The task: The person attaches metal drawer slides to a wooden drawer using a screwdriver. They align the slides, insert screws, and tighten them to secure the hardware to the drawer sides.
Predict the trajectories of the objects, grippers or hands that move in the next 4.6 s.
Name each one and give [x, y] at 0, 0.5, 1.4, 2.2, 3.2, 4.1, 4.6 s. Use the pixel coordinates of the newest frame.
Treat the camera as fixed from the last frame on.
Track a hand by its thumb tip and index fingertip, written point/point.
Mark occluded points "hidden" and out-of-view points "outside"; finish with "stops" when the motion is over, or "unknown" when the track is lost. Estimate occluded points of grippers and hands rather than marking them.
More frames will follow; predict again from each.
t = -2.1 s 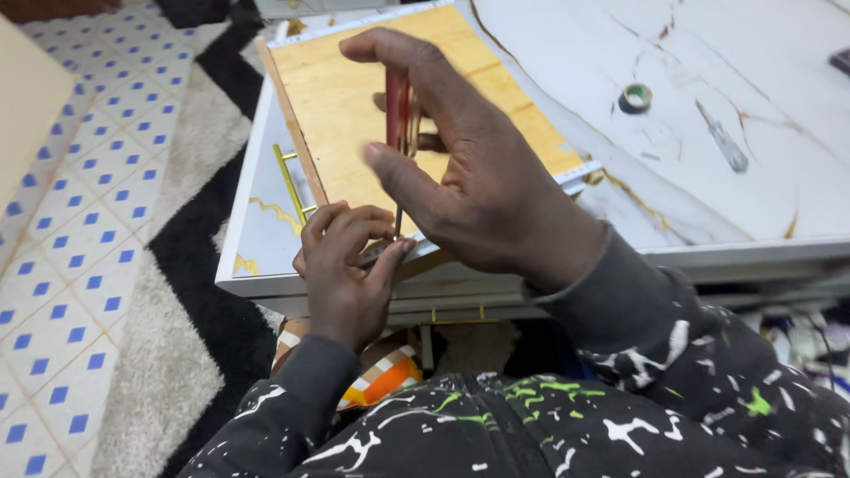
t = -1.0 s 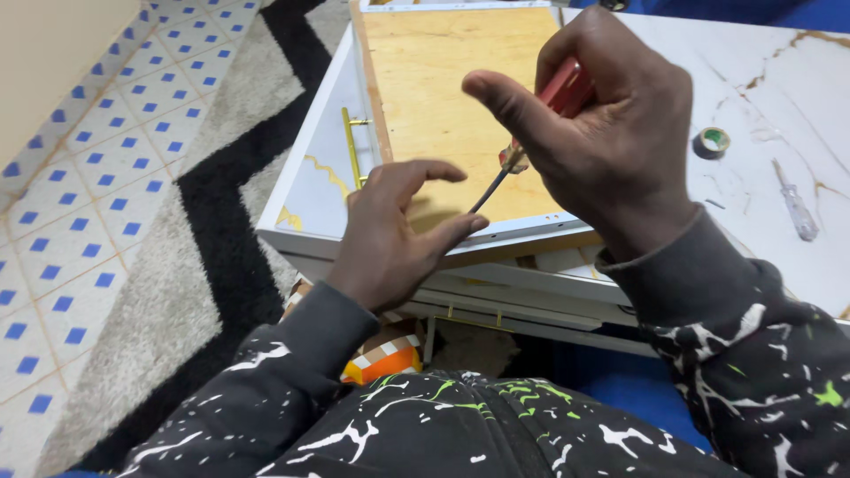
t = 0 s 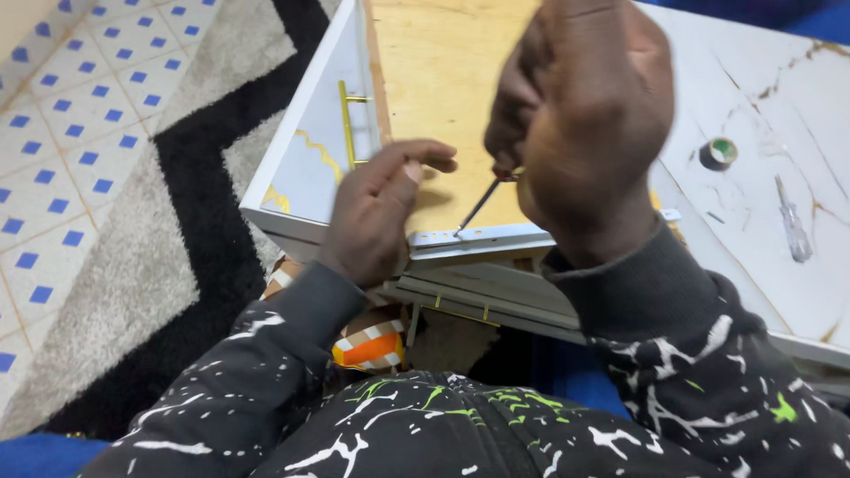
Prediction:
red-handled screwdriver: [506, 173] [505, 170] [508, 171] [495, 179] [507, 185] [497, 192] [528, 167]
left hand: [415, 164]/[450, 153] [461, 239]/[463, 204] [472, 244]/[456, 233] [471, 247]/[459, 242] [477, 251]/[473, 227] [477, 254]/[471, 229] [476, 247]/[461, 226]
right hand: outside/[559, 106] [600, 31]/[553, 61] outside/[571, 101] [558, 2]/[557, 116] [655, 5]/[584, 125] outside/[575, 106] [625, 11]/[588, 84]

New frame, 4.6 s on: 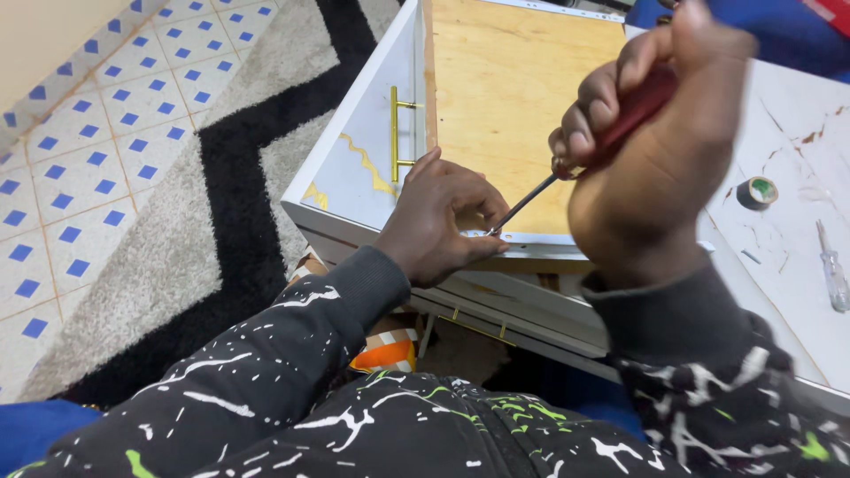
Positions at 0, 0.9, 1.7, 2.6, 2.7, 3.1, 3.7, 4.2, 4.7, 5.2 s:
red-handled screwdriver: [571, 165] [580, 165] [588, 165] [587, 152] [581, 161] [577, 158] [585, 155] [581, 161] [587, 171] [583, 168]
right hand: [687, 17]/[640, 87] [560, 136]/[605, 78] [603, 134]/[623, 79] [585, 121]/[616, 85] [597, 148]/[608, 93] [573, 106]/[617, 110] [594, 137]/[605, 86] [574, 125]/[625, 91] [579, 128]/[617, 110] [591, 146]/[613, 108]

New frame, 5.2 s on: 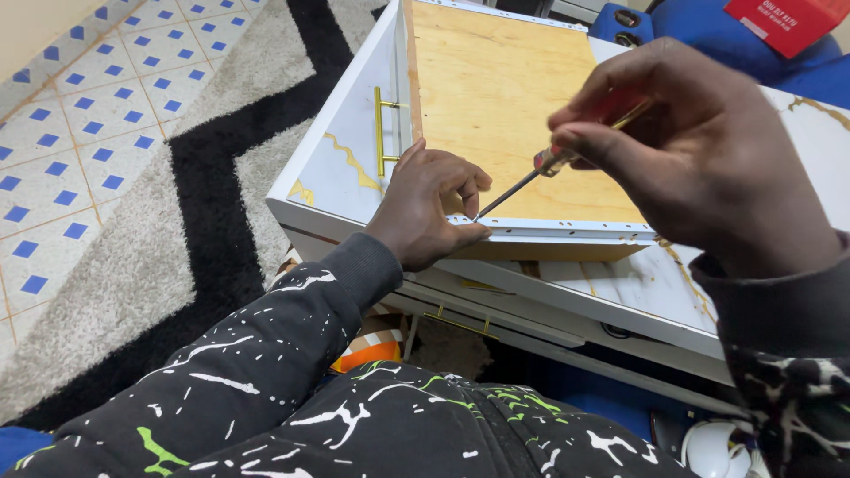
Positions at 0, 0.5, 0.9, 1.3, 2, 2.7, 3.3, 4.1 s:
red-handled screwdriver: [554, 159] [555, 158] [555, 157] [548, 150] [575, 137] [560, 169] hidden hidden
left hand: [487, 233]/[462, 216] [487, 242]/[473, 205] [494, 241]/[483, 200] [510, 204]/[507, 209] [594, 174]/[591, 160] [610, 186]/[576, 159] [564, 248]/[557, 211] [556, 205]/[544, 181]
right hand: [561, 138]/[579, 104] [579, 156]/[584, 107] [552, 101]/[608, 140] [598, 113]/[592, 85] [521, 107]/[593, 124] outside/[589, 50] [647, 30]/[605, 127] [535, 4]/[525, 96]

